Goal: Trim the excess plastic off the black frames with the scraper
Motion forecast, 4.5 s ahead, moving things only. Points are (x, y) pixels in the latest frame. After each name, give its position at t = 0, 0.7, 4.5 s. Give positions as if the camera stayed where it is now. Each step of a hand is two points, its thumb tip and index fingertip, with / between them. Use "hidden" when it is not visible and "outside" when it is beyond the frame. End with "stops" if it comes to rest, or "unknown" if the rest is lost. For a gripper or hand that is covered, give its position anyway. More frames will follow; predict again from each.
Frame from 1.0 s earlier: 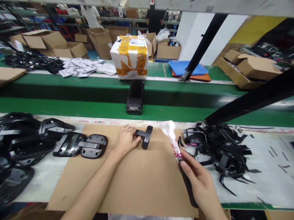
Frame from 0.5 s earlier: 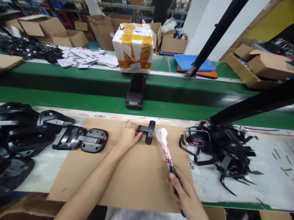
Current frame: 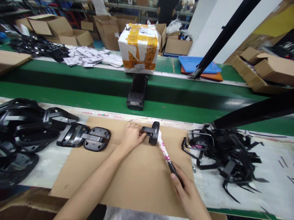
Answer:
hammer with white-wrapped head and black handle: (168, 160) hidden (162, 136)
black plastic frame with loop handle: (154, 133) (154, 132) (158, 156)
left hand: (143, 132)/(141, 135) (143, 130)/(142, 131) (155, 159)/(156, 162)

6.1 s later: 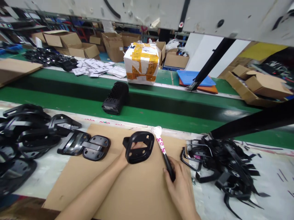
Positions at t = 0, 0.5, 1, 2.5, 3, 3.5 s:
hammer with white-wrapped head and black handle: (165, 155) (165, 156) (176, 164) (169, 170) (172, 171) (174, 167)
black plastic frame with loop handle: hidden (146, 166) (150, 139) (154, 141) (153, 142) hidden
right hand: (167, 168)/(168, 157) (167, 166)/(167, 158) (180, 176)/(174, 169) (175, 188)/(171, 177) (178, 186)/(174, 175) (178, 174)/(177, 159)

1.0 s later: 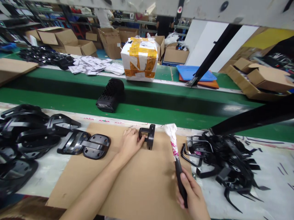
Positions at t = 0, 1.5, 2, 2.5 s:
hammer with white-wrapped head and black handle: (177, 160) (170, 167) (172, 167) (175, 164)
right hand: (181, 172)/(175, 165) (175, 184)/(172, 174) (179, 182)/(175, 171) (179, 171)/(177, 155)

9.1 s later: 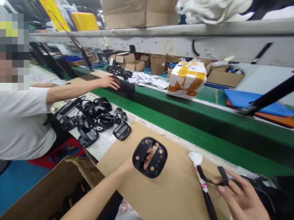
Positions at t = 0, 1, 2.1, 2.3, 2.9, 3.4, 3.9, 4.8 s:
black slotted plastic frame: (150, 157) (187, 149) (199, 166) (200, 168) (206, 177) (208, 178) (206, 174) (194, 170)
black U-shaped handle strip: (215, 179) (198, 148) (205, 173) (206, 175) (196, 167) (197, 167) (202, 157) (192, 157)
right hand: (217, 184)/(223, 171) (202, 166)/(196, 159) (212, 164)/(207, 154) (214, 164)/(208, 155) (215, 165)/(204, 157) (219, 165)/(207, 159) (218, 166)/(216, 160) (205, 162)/(197, 155)

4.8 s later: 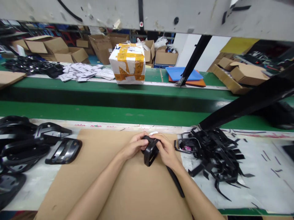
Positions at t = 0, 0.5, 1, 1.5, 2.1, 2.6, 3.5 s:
hammer with white-wrapped head and black handle: (170, 169) (170, 169) (165, 159) (161, 168) (168, 163) (169, 160) (170, 167)
black slotted plastic frame: (151, 152) (145, 144) (143, 138) (146, 140) (145, 141) (144, 141) (146, 138)
black U-shaped handle strip: (146, 141) (138, 137) (136, 135) (140, 139) (139, 140) (138, 141) (141, 140)
left hand: (149, 139)/(148, 141) (140, 129)/(134, 142) (137, 128)/(133, 138) (143, 134)/(135, 143) (143, 133)/(136, 141) stops
right hand: (156, 141)/(150, 137) (158, 146)/(154, 137) (169, 171)/(167, 164) (166, 180)/(162, 174) (175, 175)/(170, 164) (179, 168)/(173, 160) (175, 177)/(172, 170)

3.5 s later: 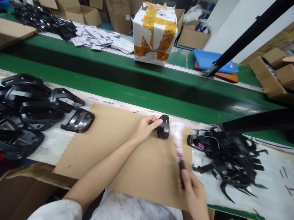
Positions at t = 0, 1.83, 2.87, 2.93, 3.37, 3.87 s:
hammer with white-wrapped head and black handle: (181, 159) (181, 156) (186, 152) (186, 154) (184, 145) (185, 163)
black slotted plastic frame: (164, 126) (160, 139) (168, 141) (168, 142) (163, 141) (168, 130)
black U-shaped handle strip: (158, 126) (154, 124) (152, 136) (152, 137) (150, 135) (159, 125)
left hand: (163, 120)/(152, 126) (157, 112)/(156, 125) (162, 127)/(159, 130) (162, 128)/(158, 130) (161, 127)/(156, 132) (155, 126)/(151, 129)
right hand: (185, 170)/(179, 161) (166, 158)/(165, 154) (167, 157)/(166, 158) (166, 158)/(165, 160) (170, 153)/(169, 148) (175, 173)/(174, 164)

